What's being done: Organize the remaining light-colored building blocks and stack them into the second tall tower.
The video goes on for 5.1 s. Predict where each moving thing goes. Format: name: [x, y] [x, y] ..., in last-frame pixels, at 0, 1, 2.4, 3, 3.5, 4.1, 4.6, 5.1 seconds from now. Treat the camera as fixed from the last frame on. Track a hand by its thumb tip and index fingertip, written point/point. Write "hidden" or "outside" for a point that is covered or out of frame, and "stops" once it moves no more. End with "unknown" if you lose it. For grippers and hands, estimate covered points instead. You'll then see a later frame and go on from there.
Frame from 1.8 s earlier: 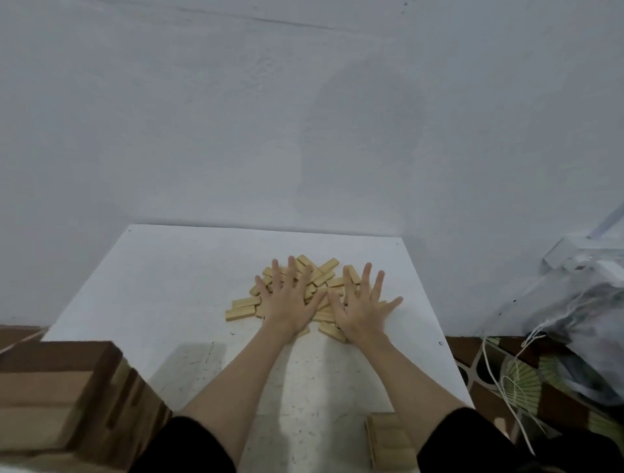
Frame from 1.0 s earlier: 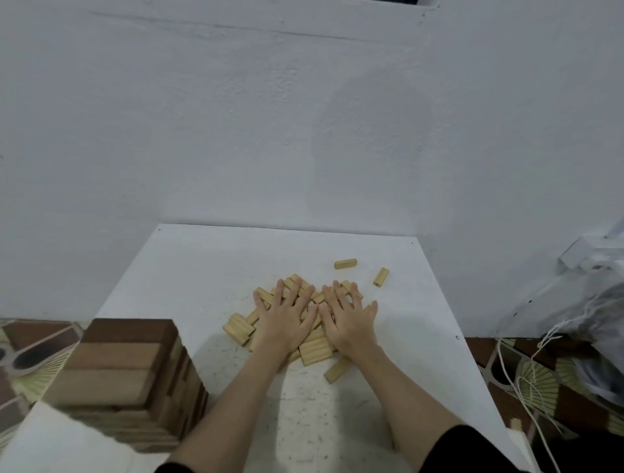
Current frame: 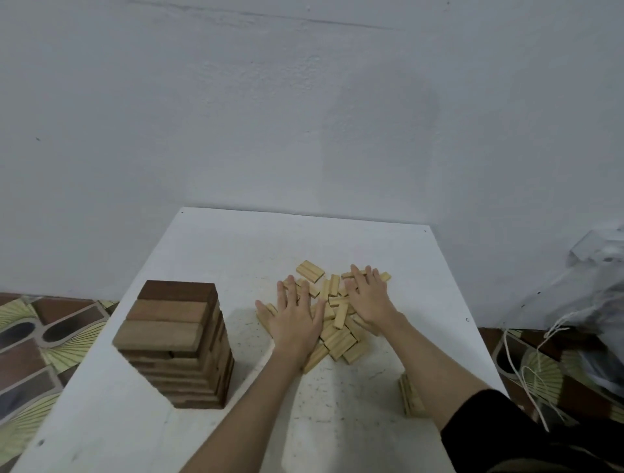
pile of loose light wooden blocks: [330, 312] [326, 327] stops
row of three light wooden blocks: hidden [318, 365] [323, 392] [323, 390] [322, 393] [330, 391] [406, 380] [436, 391]
left hand: [321, 297]/[302, 277] [320, 384]/[308, 354] [322, 422]/[319, 355] [327, 417]/[317, 352] [325, 417]/[315, 352] [337, 417]/[324, 344] [415, 405]/[398, 329] [456, 417]/[421, 336]
right hand: [349, 279]/[355, 265] [334, 379]/[331, 358] [332, 415]/[332, 363] [327, 418]/[330, 357] [320, 420]/[322, 357] [331, 415]/[325, 355] [410, 405]/[404, 333] [437, 414]/[433, 342]

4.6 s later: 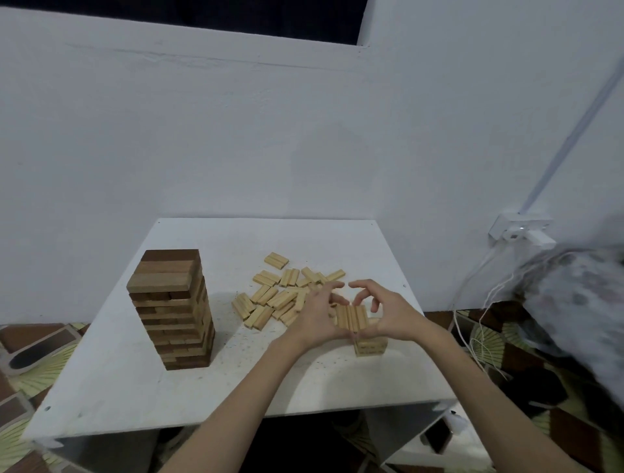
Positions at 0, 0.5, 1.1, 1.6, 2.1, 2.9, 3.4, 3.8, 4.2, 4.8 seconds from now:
row of three light wooden blocks: [351, 318] [374, 326] stops
left hand: [357, 334]/[344, 283] [388, 339]/[362, 289] [384, 341]/[361, 292] [387, 343]/[362, 291] [380, 348]/[359, 292] [380, 347]/[358, 292] [379, 348]/[356, 291] [386, 347]/[360, 290] stops
right hand: [355, 336]/[348, 286] [376, 342]/[370, 292] [375, 343]/[369, 294] [375, 344]/[369, 292] [377, 346]/[366, 291] [370, 346]/[359, 292] [372, 348]/[363, 291] stops

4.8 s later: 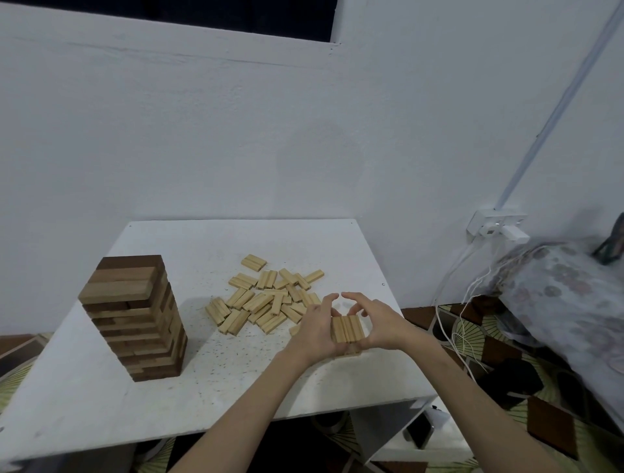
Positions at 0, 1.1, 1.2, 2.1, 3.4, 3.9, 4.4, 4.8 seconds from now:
row of three light wooden blocks: hidden hidden hidden [269, 333] [260, 340] stops
left hand: [361, 346]/[338, 291] [246, 332]/[251, 323] [257, 329]/[262, 318] [268, 343]/[259, 305] [250, 357]/[242, 321] [249, 354]/[238, 320] stops
right hand: [346, 347]/[340, 292] [273, 337]/[269, 324] [274, 336]/[270, 322] [295, 337]/[284, 310] [282, 345]/[272, 318] [281, 343]/[278, 318] stops

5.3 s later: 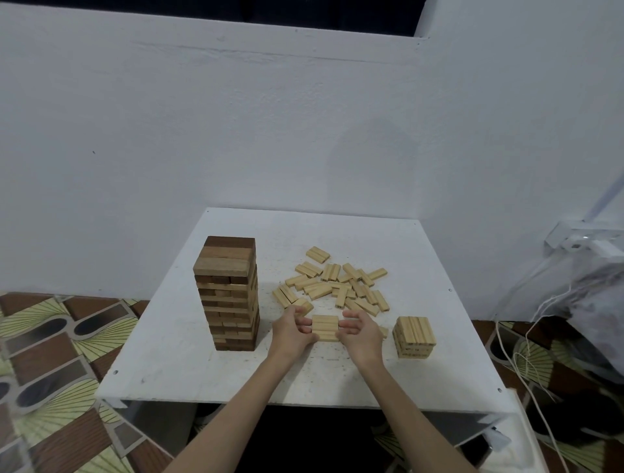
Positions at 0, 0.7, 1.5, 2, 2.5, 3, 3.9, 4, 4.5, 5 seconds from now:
row of three light wooden blocks: [326, 328] [326, 327] [326, 327] [332, 322] [359, 303] [406, 312] [422, 325] stops
left hand: [317, 338]/[305, 313] [318, 335]/[305, 311] [319, 336]/[306, 313] [324, 327]/[310, 306] [352, 310]/[336, 287] [394, 321]/[378, 297] [411, 333]/[396, 311] [411, 334]/[396, 312] [409, 326]/[390, 305] [417, 353]/[405, 283]
right hand: [339, 334]/[342, 317] [337, 332]/[343, 317] [339, 334]/[344, 319] [343, 326]/[348, 308] [375, 310]/[379, 292] [421, 320]/[424, 299] [434, 335]/[439, 313] [435, 335]/[439, 314] [436, 331]/[439, 311] [431, 352]/[419, 282]

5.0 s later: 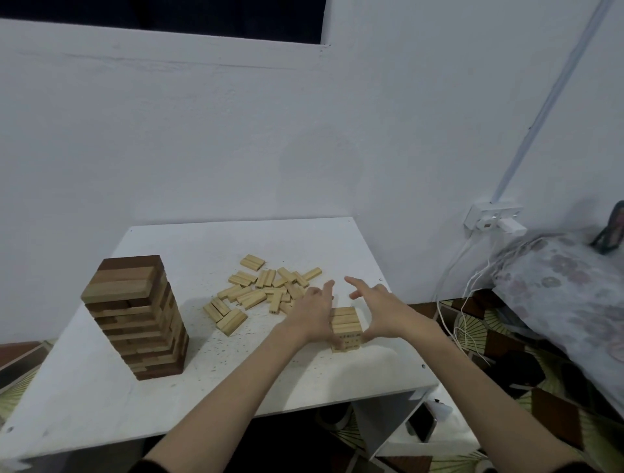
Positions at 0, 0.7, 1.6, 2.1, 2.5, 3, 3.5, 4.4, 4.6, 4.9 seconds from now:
left hand: [346, 346]/[332, 279] [344, 339]/[333, 280] [323, 272]/[305, 287] [319, 268]/[322, 292] [323, 268]/[338, 291] [322, 273]/[329, 300] [331, 275]/[327, 300] [348, 341]/[331, 279] [346, 340]/[330, 278] [343, 337]/[329, 277]
right hand: [359, 342]/[344, 276] [356, 335]/[339, 277] [368, 303]/[378, 273] [366, 261]/[366, 283] [363, 260]/[364, 282] [360, 265]/[366, 287] [363, 270]/[370, 293] [353, 341]/[339, 281] stops

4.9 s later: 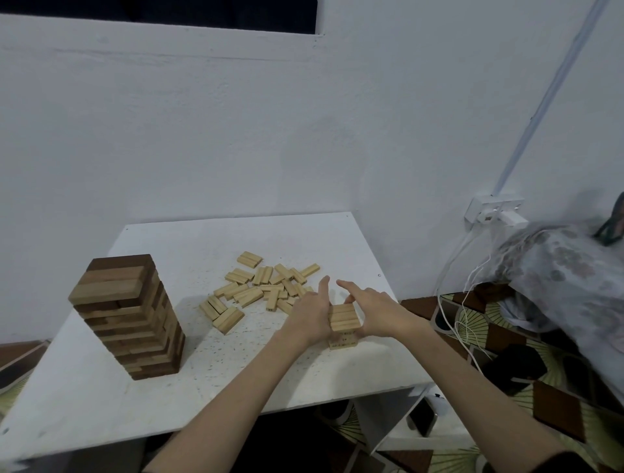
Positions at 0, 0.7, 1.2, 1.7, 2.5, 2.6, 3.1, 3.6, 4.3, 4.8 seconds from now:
row of three light wooden blocks: hidden hidden hidden [228, 319] [240, 327] [239, 328] [240, 327] [243, 328] [251, 338] [254, 346]
left hand: [340, 334]/[326, 274] [311, 271]/[311, 305] [288, 303]/[287, 298] [218, 325]/[220, 313] [228, 325]/[231, 316] [222, 320]/[223, 310] [227, 321]/[218, 306] [242, 340]/[231, 304] [253, 354]/[243, 311] [257, 367]/[246, 319]
right hand: [352, 335]/[336, 278] [362, 293]/[370, 279] [355, 284]/[348, 276] [260, 335]/[252, 330] [260, 328]/[254, 307] [250, 336]/[254, 308] [242, 349]/[255, 299] [248, 347]/[249, 296] [258, 353]/[256, 304] [262, 364]/[260, 310]

